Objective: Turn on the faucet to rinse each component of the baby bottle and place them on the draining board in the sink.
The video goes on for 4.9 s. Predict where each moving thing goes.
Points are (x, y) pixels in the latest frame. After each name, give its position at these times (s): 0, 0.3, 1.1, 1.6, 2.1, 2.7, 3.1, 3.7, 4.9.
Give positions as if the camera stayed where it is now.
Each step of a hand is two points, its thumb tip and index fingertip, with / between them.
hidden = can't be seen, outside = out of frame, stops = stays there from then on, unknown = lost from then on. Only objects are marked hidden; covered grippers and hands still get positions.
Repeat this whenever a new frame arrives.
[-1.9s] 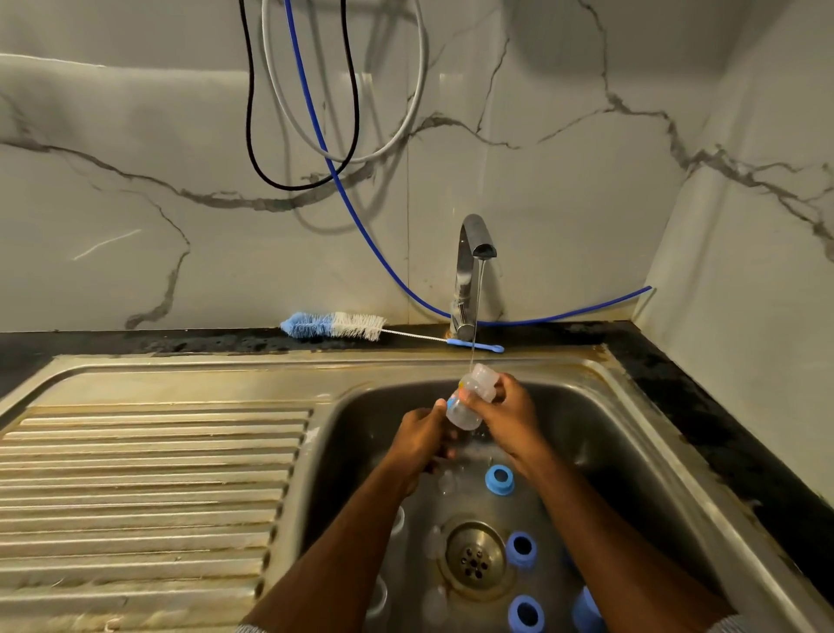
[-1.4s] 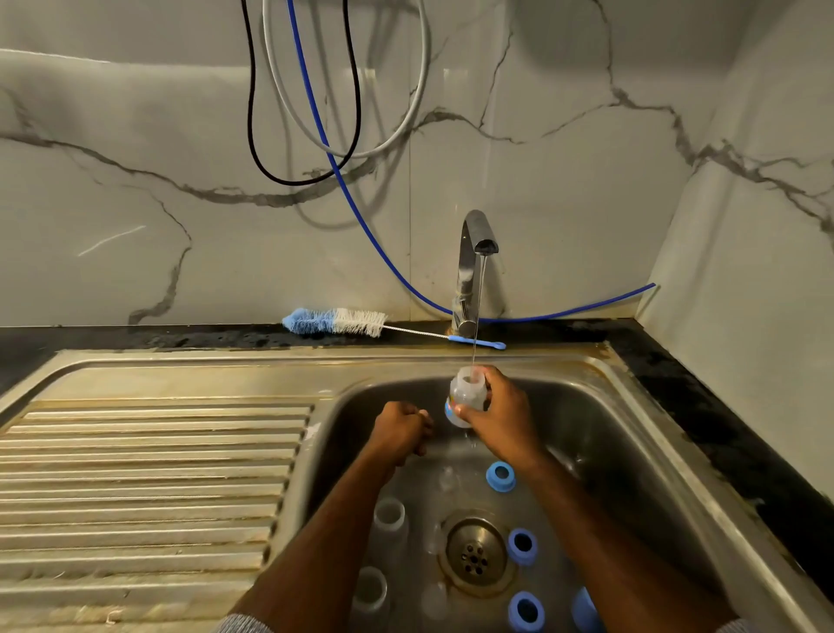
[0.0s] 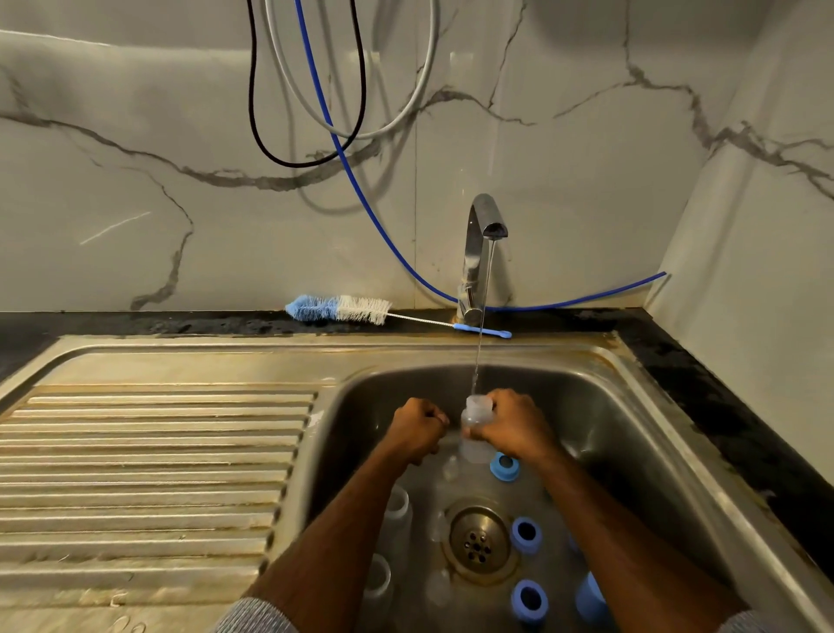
clear baby bottle with cartoon print: (477, 428) (469, 430) (465, 403) (483, 391) (477, 390) (464, 400) (462, 403) (344, 368) (95, 352)
left hand: (439, 419)/(446, 424) (439, 420)/(448, 428) (448, 387)/(463, 387) (457, 398)/(471, 385) (470, 392)/(457, 365) (469, 393)/(452, 392) (465, 422)/(473, 429) (216, 396)/(213, 400) (17, 414)/(15, 408)
right hand: (464, 435)/(477, 409) (459, 432)/(472, 402) (460, 399)/(473, 378) (494, 372)/(500, 383) (494, 379)/(467, 410) (483, 376)/(490, 390) (448, 396)/(464, 392) (330, 393)/(336, 339) (82, 370)/(87, 315)

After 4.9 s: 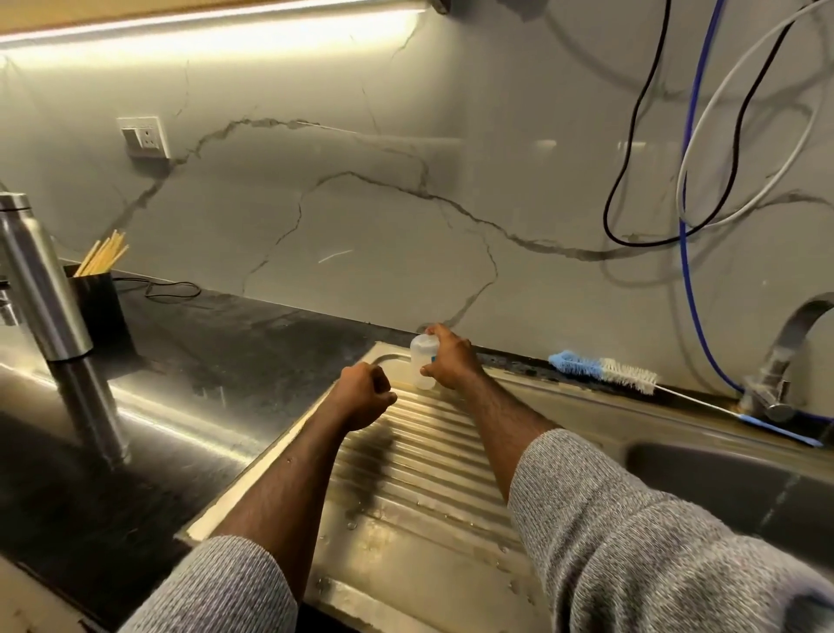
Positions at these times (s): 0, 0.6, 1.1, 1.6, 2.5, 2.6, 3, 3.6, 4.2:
clear silicone bottle nipple: (728, 574) (728, 574) (728, 574) (731, 567) (785, 502) (787, 499) (788, 504) (788, 499) (794, 493)
left hand: (392, 394)/(387, 389) (504, 408)/(498, 408) (736, 507)/(737, 519) (721, 514)/(734, 523) (799, 512)/(788, 499) (789, 509)/(785, 498) (781, 501)/(786, 505) (790, 499)/(785, 477) (779, 488)/(779, 488)
right hand: (422, 372)/(429, 332) (526, 416)/(529, 380) (792, 569)/(778, 556) (746, 563)/(725, 550) (787, 484)/(782, 486) (793, 486)/(787, 487) (784, 487)/(778, 491) (790, 482)/(781, 483) (796, 478)/(788, 475)

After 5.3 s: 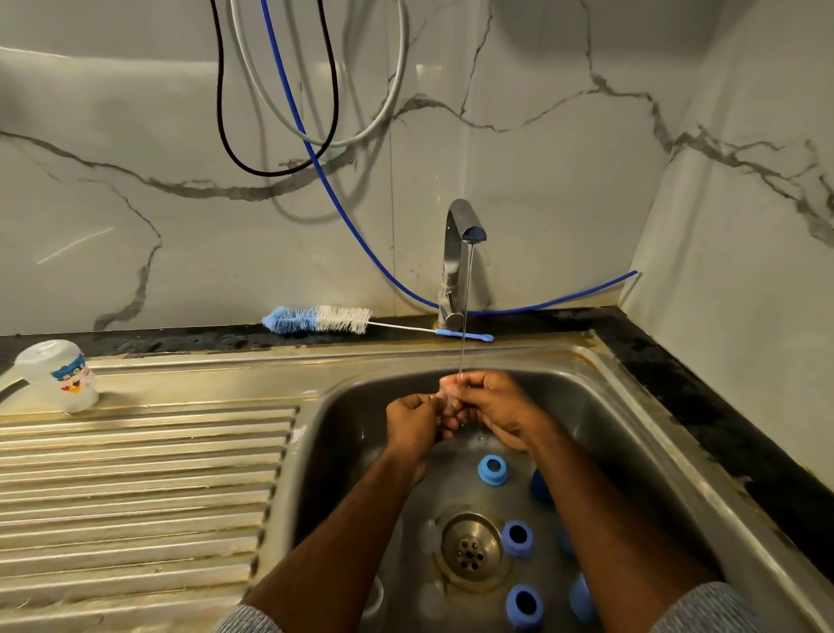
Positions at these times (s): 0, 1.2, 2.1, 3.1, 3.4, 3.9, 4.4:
left hand: (438, 404)/(451, 408) (447, 393)/(447, 388) (444, 399)/(452, 399) (425, 413)/(437, 395) (434, 418)/(442, 401) (433, 418)/(445, 404) (437, 417)/(451, 408)
right hand: (449, 388)/(441, 384) (452, 381)/(449, 381) (460, 364)/(451, 386) (448, 414)/(453, 402) (451, 425)/(455, 413) (455, 423)/(458, 408) (452, 424)/(459, 407)

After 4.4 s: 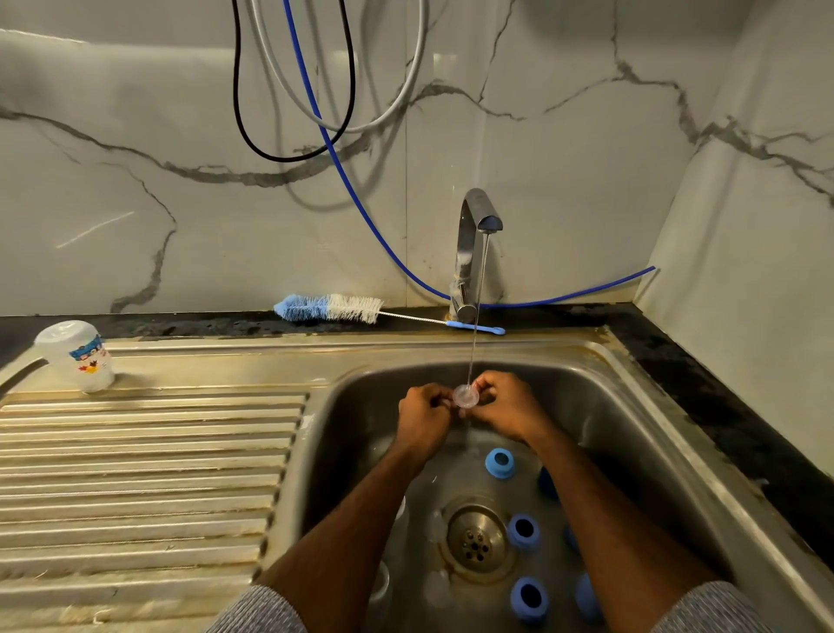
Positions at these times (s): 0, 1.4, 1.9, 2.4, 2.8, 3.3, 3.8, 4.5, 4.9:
clear silicone bottle nipple: (465, 395) (471, 407) (463, 406) (461, 414) (427, 398) (281, 384) (166, 365) stops
left hand: (446, 408)/(460, 400) (460, 410)/(462, 421) (461, 416)/(460, 411) (451, 418)/(448, 405) (368, 394)/(370, 387) (127, 417)/(127, 412) (74, 417)/(75, 410) (239, 382)/(238, 385) (439, 402)/(439, 407)
right hand: (461, 416)/(468, 399) (469, 411)/(467, 401) (472, 403)/(468, 394) (469, 403)/(465, 398) (422, 394)/(419, 387) (269, 377)/(266, 369) (142, 358)/(146, 352) (305, 396)/(294, 394) (498, 447)/(483, 434)

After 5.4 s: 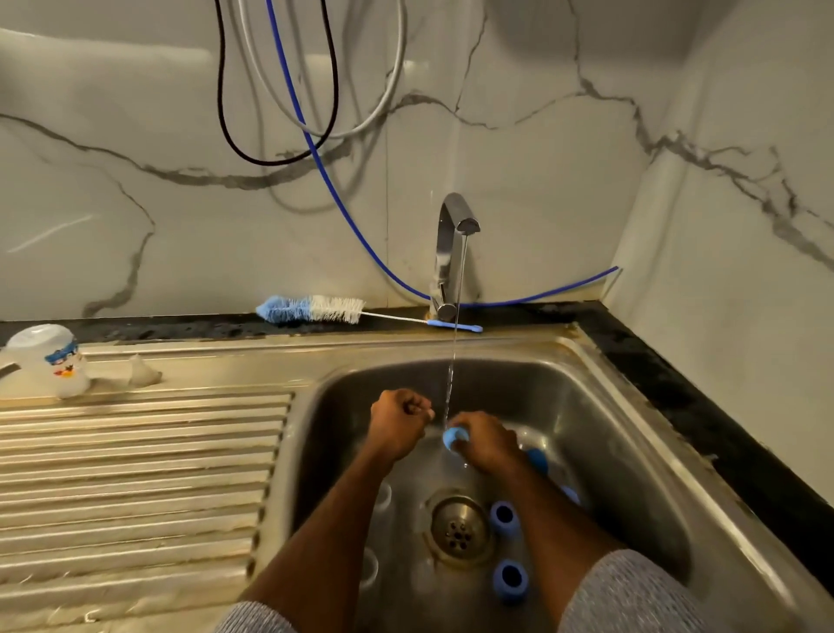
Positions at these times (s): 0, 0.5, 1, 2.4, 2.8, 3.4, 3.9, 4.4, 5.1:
light blue bottle collar ring: (456, 439) (448, 401) (448, 393) (440, 377) (443, 385) (447, 387) (455, 387) (451, 387) (457, 400)
left hand: (427, 412)/(427, 409) (453, 417)/(451, 388) (453, 407)/(450, 381) (424, 371)/(441, 375) (430, 367)/(450, 384) (437, 400)/(459, 405) (448, 399)/(466, 411) (447, 404)/(452, 393) (459, 424)/(450, 387)
right hand: (454, 441)/(448, 428) (452, 394)/(442, 397) (451, 376)/(444, 384) (451, 377)/(442, 374) (449, 368)/(437, 366) (447, 378)/(440, 372) (451, 365)/(451, 382) (462, 381)/(447, 374) (457, 385)/(447, 395)

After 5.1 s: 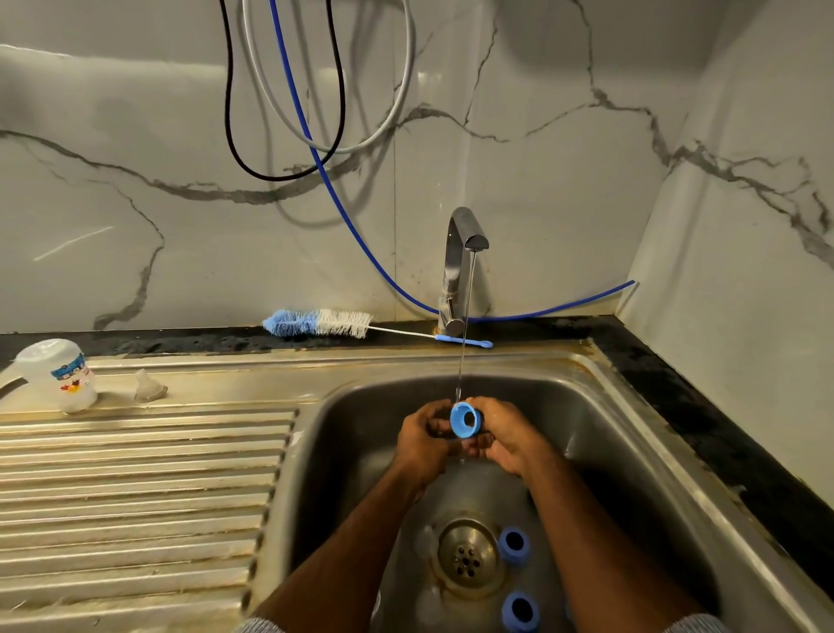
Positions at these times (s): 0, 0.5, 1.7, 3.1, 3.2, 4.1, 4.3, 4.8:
light blue bottle collar ring: (465, 419) (469, 420) (445, 414) (444, 421) (440, 426) (198, 387) stops
left hand: (467, 445)/(458, 406) (477, 438)/(464, 415) (453, 430)/(441, 410) (424, 432)/(439, 423) (405, 418)/(410, 407) (163, 408)/(169, 406) (163, 408)/(169, 406) (250, 406)/(248, 410)
right hand: (466, 403)/(455, 414) (473, 388)/(460, 422) (456, 412)/(447, 412) (440, 443)/(446, 413) (432, 447)/(440, 414) (204, 408)/(212, 361) (193, 408)/(207, 365) (332, 423)/(331, 401)

